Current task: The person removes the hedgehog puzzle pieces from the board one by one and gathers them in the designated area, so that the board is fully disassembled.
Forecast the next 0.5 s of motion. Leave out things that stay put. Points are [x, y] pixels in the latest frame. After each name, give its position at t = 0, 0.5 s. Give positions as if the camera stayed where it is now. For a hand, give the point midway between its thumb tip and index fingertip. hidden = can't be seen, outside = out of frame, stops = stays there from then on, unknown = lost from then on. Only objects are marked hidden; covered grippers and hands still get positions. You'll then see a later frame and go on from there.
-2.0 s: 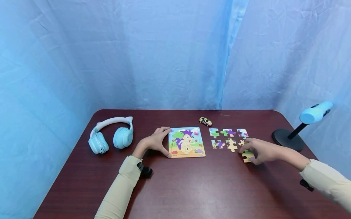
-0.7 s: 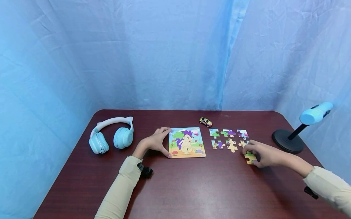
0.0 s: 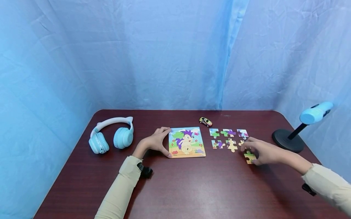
right hand: [247, 156] [231, 154]

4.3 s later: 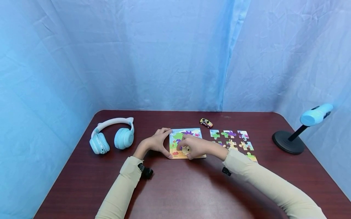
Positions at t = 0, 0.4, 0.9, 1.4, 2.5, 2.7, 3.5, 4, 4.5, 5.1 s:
yellow-orange edge puzzle piece: [186, 151] [187, 151] [206, 148] [228, 154] [232, 160] [232, 160] [233, 160] [235, 163] hidden hidden
right hand: [186, 153] [187, 153] [205, 150] [226, 155] [230, 160] [230, 160] [229, 160] [210, 157] [186, 151] [181, 153]

